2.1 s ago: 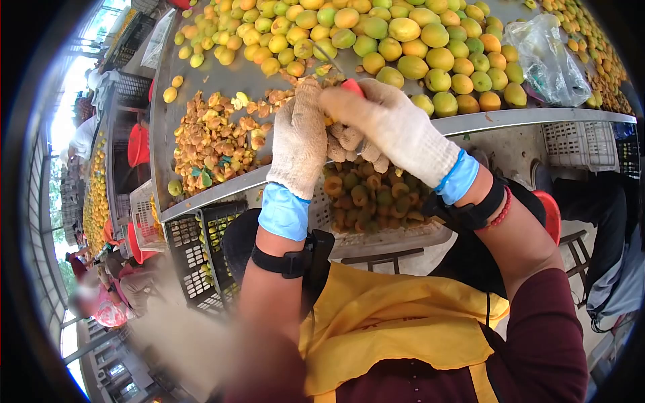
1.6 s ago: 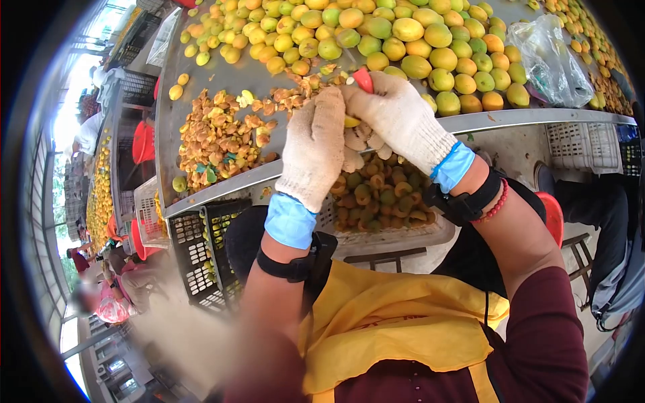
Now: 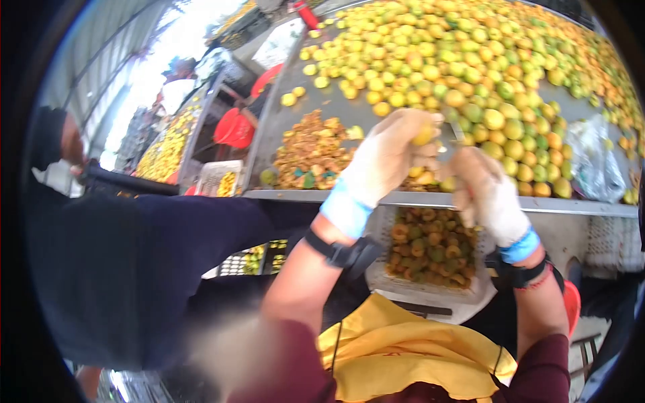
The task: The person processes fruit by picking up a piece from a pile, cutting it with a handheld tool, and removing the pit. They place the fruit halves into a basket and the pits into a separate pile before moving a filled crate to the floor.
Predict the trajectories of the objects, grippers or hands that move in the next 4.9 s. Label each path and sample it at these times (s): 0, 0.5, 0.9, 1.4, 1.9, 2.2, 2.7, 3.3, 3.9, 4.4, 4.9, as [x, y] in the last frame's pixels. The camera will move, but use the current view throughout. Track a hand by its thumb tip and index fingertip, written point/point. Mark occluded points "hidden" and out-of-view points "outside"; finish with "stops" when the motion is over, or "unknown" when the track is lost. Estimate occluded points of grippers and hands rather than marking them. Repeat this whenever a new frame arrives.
red-handled curved knife: [456, 146] [448, 159] [435, 165] [432, 165] [428, 168] [428, 170] [440, 184] [446, 150] [453, 144] [456, 146] [464, 133]
yellow-orange plum: [423, 134] [421, 143] [418, 146] [421, 146] [416, 143] [417, 147] [426, 159] [437, 173] [437, 171] [435, 170] [446, 159]
left hand: [410, 110]/[436, 116] [410, 144]/[426, 119] [412, 149]/[419, 123] [413, 144]/[420, 124] [400, 138]/[422, 129] [394, 137]/[430, 133] [412, 138]/[422, 148] [442, 186]/[430, 156] [445, 184]/[435, 153] [439, 184]/[432, 152] [245, 240]/[236, 231]
right hand: [463, 153]/[450, 171] [450, 167]/[440, 192] [438, 172]/[428, 201] [430, 174]/[422, 179] [434, 179]/[425, 206] [430, 174]/[424, 209] [442, 174]/[434, 205] [451, 154]/[441, 167] [455, 150]/[430, 158] [451, 153]/[440, 155] [457, 138]/[445, 147]

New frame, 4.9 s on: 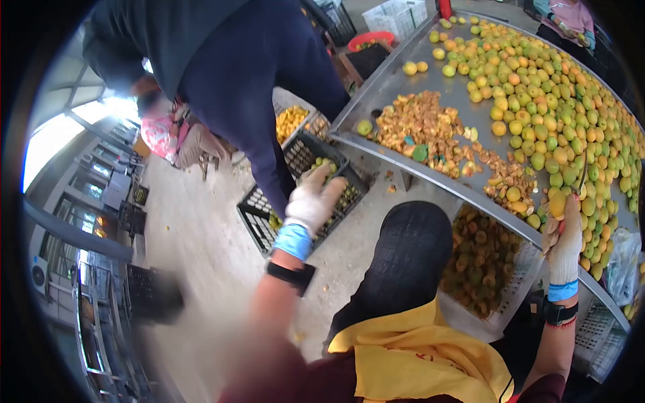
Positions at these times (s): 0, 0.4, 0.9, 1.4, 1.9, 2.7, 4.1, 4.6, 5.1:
red-handled curved knife: [579, 193] [561, 202] [550, 201] [558, 212] [550, 212] [555, 217] [559, 200] [553, 172] [550, 168]
black plastic crate of green fruit: [300, 195] [298, 194] [297, 193] [297, 198] [295, 199] [299, 218] [316, 207] stops
yellow-orange plum: [557, 205] [542, 213] [532, 215] [539, 228] [530, 231] [533, 235] [533, 206] hidden hidden
left hand: [338, 180]/[326, 165] [291, 232]/[279, 227] [290, 241]/[284, 233] [285, 246]/[283, 240] [282, 240]/[284, 237] [301, 275]/[298, 271] [533, 220]/[539, 193] [536, 184]/[533, 172] [535, 164]/[532, 163]
right hand: [573, 195]/[561, 195] [552, 204]/[540, 210] [545, 207]/[529, 217] [557, 217]/[531, 230] [553, 218]/[527, 230] [554, 225]/[529, 241] [548, 200]/[538, 210] [545, 168]/[537, 169] [544, 167]/[534, 169]

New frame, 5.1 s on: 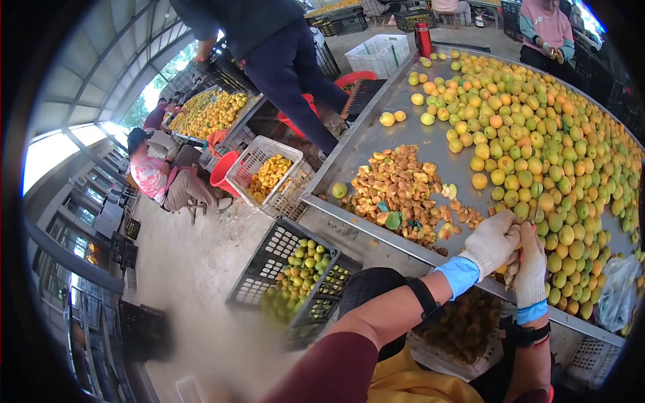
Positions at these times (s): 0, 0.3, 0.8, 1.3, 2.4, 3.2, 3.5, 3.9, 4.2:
red-handled curved knife: [533, 226] [528, 230] [548, 245] [591, 267] [560, 283] [539, 288] [534, 285] [537, 290] [534, 292]
yellow-green plum: hidden hidden hidden hidden [547, 261] [533, 261] [531, 259] [533, 268] [528, 261]
left hand: [515, 227]/[512, 225] [519, 232]/[511, 229] [518, 252]/[522, 239] [505, 283]/[509, 267] [548, 275]/[553, 244] [539, 271]/[539, 242] [540, 278]/[533, 247] [539, 269]/[542, 252] [528, 271]/[533, 248]
right hand: [526, 227]/[516, 228] [522, 237]/[515, 233] [540, 244]/[522, 254] [590, 264]/[572, 266] [562, 293]/[536, 297] [540, 294]/[523, 316] [532, 294]/[517, 316] [539, 296]/[514, 325] [536, 297]/[512, 329]

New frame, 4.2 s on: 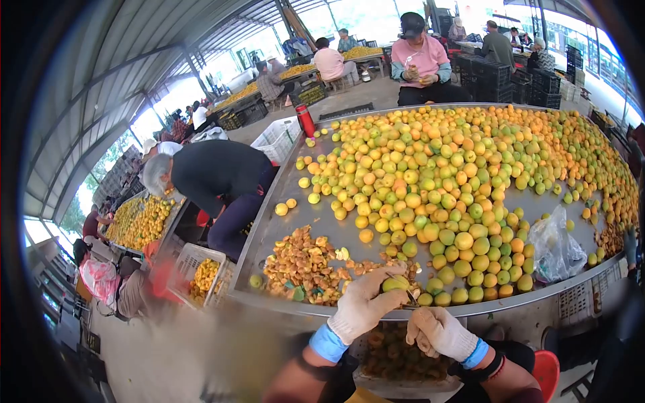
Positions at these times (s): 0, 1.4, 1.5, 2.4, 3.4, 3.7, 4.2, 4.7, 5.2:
red-handled curved knife: [416, 305] [403, 299] [399, 296] [333, 314] [356, 318] [391, 307] [407, 295] [411, 305] [409, 304]
yellow-green plum: [396, 286] [384, 279] [375, 279] hidden [340, 303] [366, 293] [394, 283] [401, 288] [396, 289]
left hand: [396, 293]/[400, 274] [387, 282]/[401, 269] [378, 283]/[391, 275] [286, 289]/[322, 273] [321, 299]/[355, 291] [366, 300]/[377, 289] [373, 275]/[406, 270] [386, 275]/[416, 276] [389, 278]/[409, 279]
right hand: [417, 309]/[414, 340] [400, 303]/[395, 329] [395, 299]/[391, 312] [321, 316]/[336, 315] [345, 322]/[359, 322] [375, 317]/[387, 302] [403, 306]/[417, 279] [406, 315]/[417, 308] [405, 313]/[419, 303]

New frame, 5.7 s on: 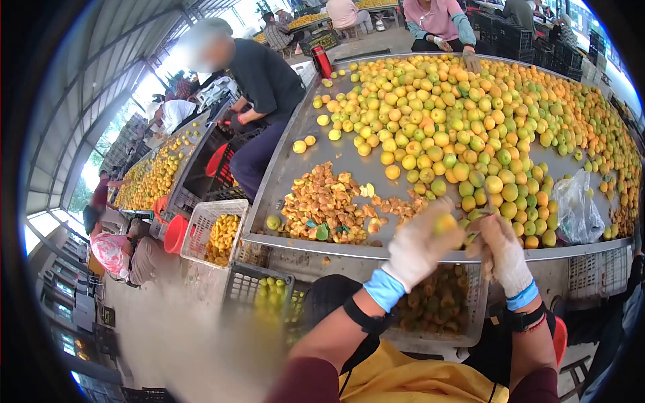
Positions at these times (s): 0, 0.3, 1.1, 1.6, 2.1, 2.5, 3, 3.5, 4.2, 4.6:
red-handled curved knife: [488, 214] [468, 221] [472, 219] [479, 212] [476, 216] [473, 219] [468, 229] [467, 223] [480, 213] [472, 240]
yellow-green plum: [445, 226] [458, 244] [460, 235] [467, 231] [467, 231] [449, 223] [462, 242] [461, 231] [455, 229] [425, 219]
left hand: [460, 235]/[442, 205] [474, 257]/[461, 232] [470, 241]/[466, 228] [477, 236]/[467, 224] [474, 238]/[470, 223] [441, 212]/[453, 204] [458, 224]/[460, 236] [456, 209]/[465, 221] [438, 211]/[449, 216] [405, 195]/[440, 204]
right hand: [484, 221]/[474, 231] [468, 225]/[456, 235] [474, 224]/[462, 241] [481, 216]/[470, 238] [466, 236]/[455, 248] [454, 240]/[458, 223] [454, 250]/[457, 229] [453, 241]/[450, 234] [459, 228]/[449, 223] [466, 246]/[461, 248]

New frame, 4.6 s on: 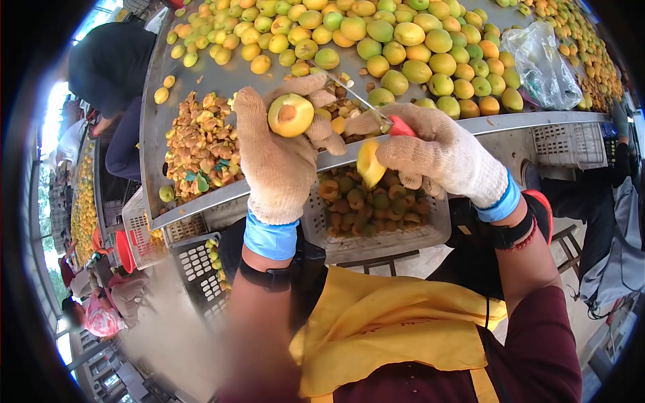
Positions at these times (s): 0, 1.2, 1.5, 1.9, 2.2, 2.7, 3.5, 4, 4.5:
red-handled curved knife: [388, 122] [443, 44] [458, 44] [431, 44] [413, 45] [380, 49] [452, 51] [525, 50] [515, 48]
yellow-green plum: [290, 115] [369, 170] [375, 134] [392, 140] [390, 147] [376, 130] [349, 102] hidden hidden
left hand: [235, 93]/[311, 79] [328, 103]/[362, 106] [329, 92]/[376, 104] [384, 148]/[378, 104] [393, 140]/[382, 103] [368, 99]/[378, 79] [309, 75]/[351, 73] [344, 70]/[347, 63] [372, 25]/[364, 6]
right hand: [378, 138]/[375, 140] [357, 104]/[347, 55] [416, 19]/[397, 32] [417, 19]/[387, 27] [405, 34]/[363, 18] [309, 61]/[294, 59] [436, 13]/[419, 29] [528, 35]/[489, 25] [517, 42]/[479, 55]

